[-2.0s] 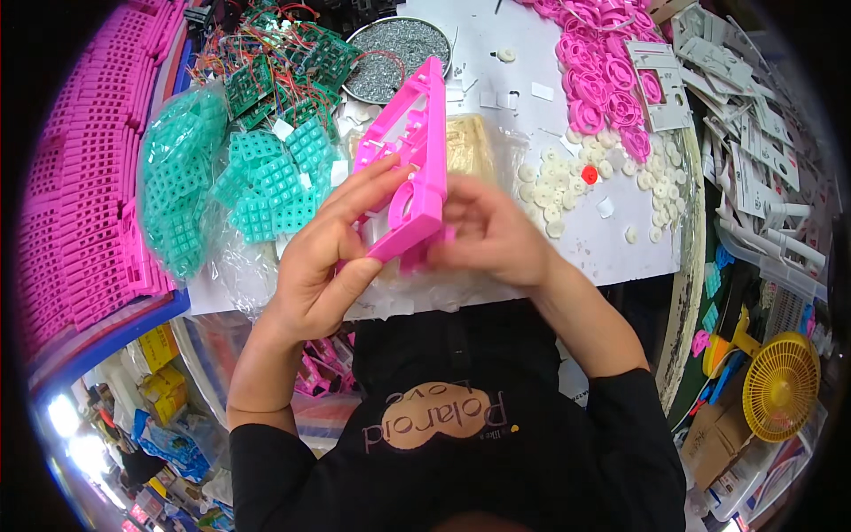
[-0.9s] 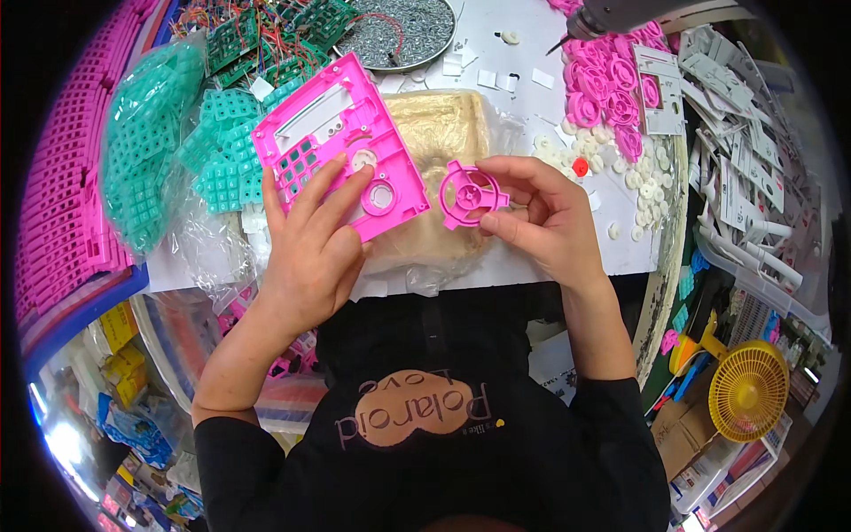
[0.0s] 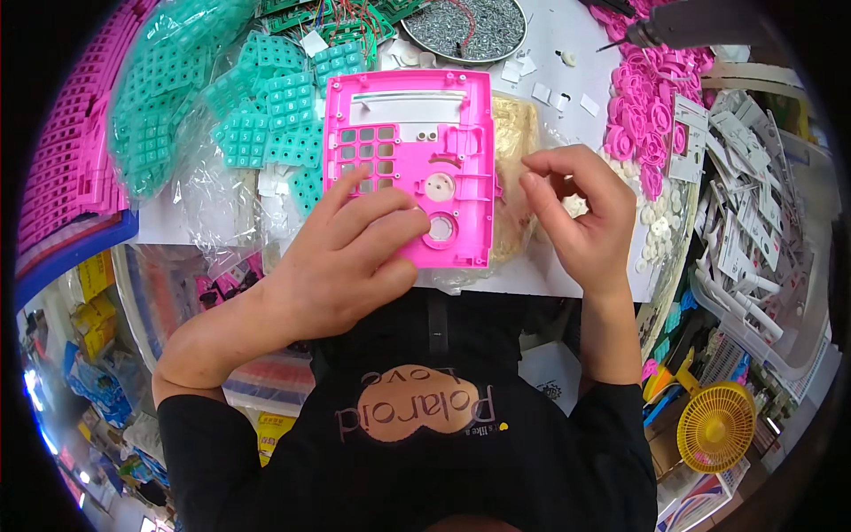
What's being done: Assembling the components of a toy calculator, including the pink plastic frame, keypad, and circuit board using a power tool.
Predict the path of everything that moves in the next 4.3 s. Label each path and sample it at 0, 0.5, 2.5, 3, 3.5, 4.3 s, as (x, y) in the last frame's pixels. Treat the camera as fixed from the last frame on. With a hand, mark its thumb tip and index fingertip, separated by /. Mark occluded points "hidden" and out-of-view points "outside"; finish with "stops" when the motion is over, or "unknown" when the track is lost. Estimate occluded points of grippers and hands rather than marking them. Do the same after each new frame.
pink plastic calculator frame: (408, 169) (438, 161) (405, 156) (446, 159) (464, 158) (463, 160)
round pink plastic dial: (499, 193) hidden (481, 185) (491, 182) stops
small white plastic disc: (440, 186) (467, 196) (369, 197) (426, 200) (457, 191) (459, 191)
left hand: (381, 278)/(374, 275) (401, 288)/(404, 282) (366, 193)/(369, 183) (415, 204)/(421, 191) (445, 196)/(451, 182) (450, 199)/(455, 181)
right hand: (520, 184)/(533, 161) (486, 198)/(485, 136) (495, 169)/(506, 164) (505, 200)/(519, 157) (523, 202)/(534, 163) (520, 203)/(526, 178)

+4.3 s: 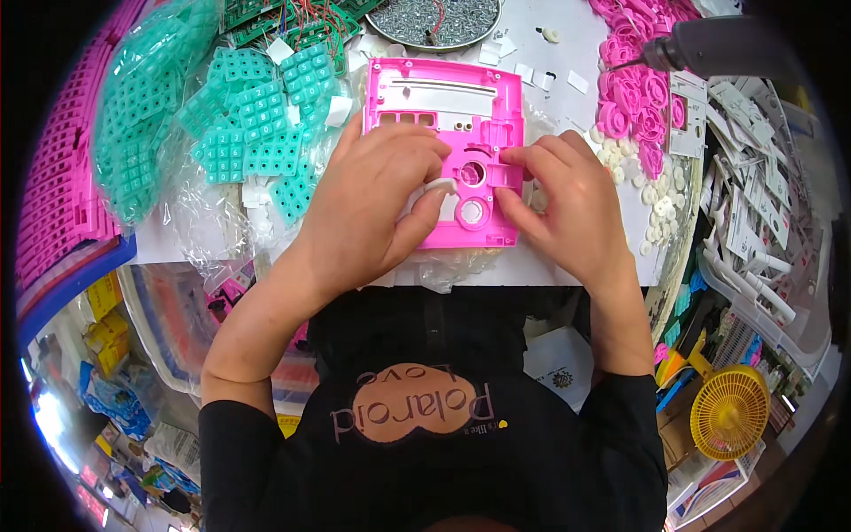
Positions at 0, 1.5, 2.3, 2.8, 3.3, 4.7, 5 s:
small white plastic disc: (439, 185) (464, 179) (467, 178) (469, 178) (471, 183) (467, 178) (464, 175)
gray electric screwdriver: (731, 48) (731, 48) (731, 48) (709, 43) (685, 39) (681, 188) (650, 184)
left hand: (430, 194)/(433, 175) (436, 205)/(470, 135) (431, 205)/(453, 183) (434, 208)/(455, 187) (431, 211)/(463, 187) (427, 225)/(466, 195) (435, 219)/(463, 196)
right hand: (508, 191)/(511, 164) (480, 178)/(487, 173) (473, 175)/(486, 174) (601, 107)/(621, 87) unknown

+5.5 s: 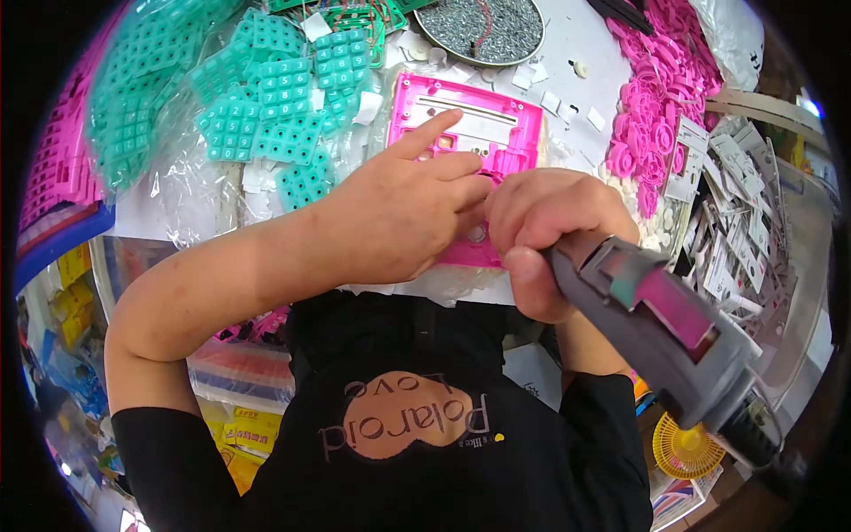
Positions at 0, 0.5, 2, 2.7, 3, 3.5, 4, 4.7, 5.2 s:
gray electric screwdriver: (645, 319) (707, 282) (769, 100) stops
teal rubber keypad: hidden hidden (269, 48) (422, 182) (425, 162) stops
left hand: (453, 233)/(471, 217) (421, 239)/(465, 213) (285, 87)/(281, 62) (338, 243)/(339, 212) (344, 237)/(347, 212) (320, 85)/(321, 59) outside outside unknown
right hand: (517, 257)/(548, 226) (630, 276)/(637, 205) (679, 248)/(709, 216) (434, 173)/(425, 143) (431, 150)/(422, 122) (457, 216)/(459, 165) (469, 265)/(468, 231) (437, 292)/(431, 269) (464, 274)/(445, 227)

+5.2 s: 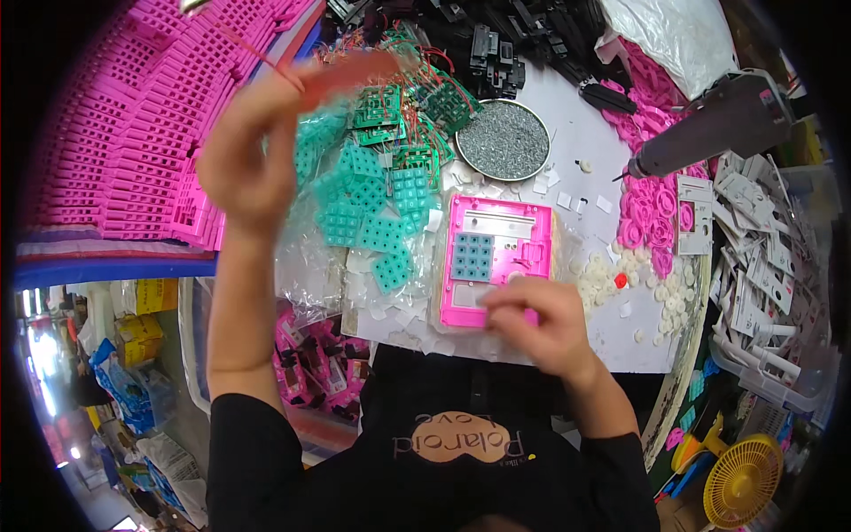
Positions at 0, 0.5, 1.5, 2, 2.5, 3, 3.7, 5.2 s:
brown-backed circuit board with wires: (346, 74) (399, 259) (398, 282) (418, 299) (506, 381) (503, 269) (497, 258) (489, 256)
left hand: (304, 98)/(302, 77) (375, 291)/(374, 261) (391, 310)/(397, 274) (404, 318)/(423, 296) (463, 385)/(468, 372) (443, 303)/(436, 304) (435, 304)/(437, 297) (451, 258)/(451, 250)
right hand: (496, 326)/(483, 297) (448, 285)/(432, 272) (454, 285)/(446, 249) (487, 304)/(483, 300) (544, 413)/(568, 346) (494, 270)/(482, 232) (490, 254)/(479, 219) (490, 252)/(486, 211)

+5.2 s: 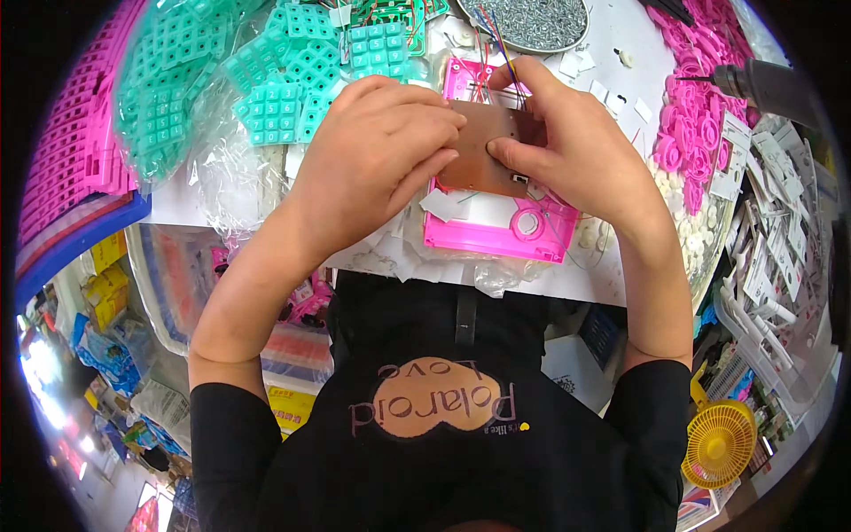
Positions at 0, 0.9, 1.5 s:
left hand: (441, 153)/(442, 141) (450, 150)/(455, 140) outside
right hand: (499, 146)/(495, 88) (474, 243)/(486, 168) unknown

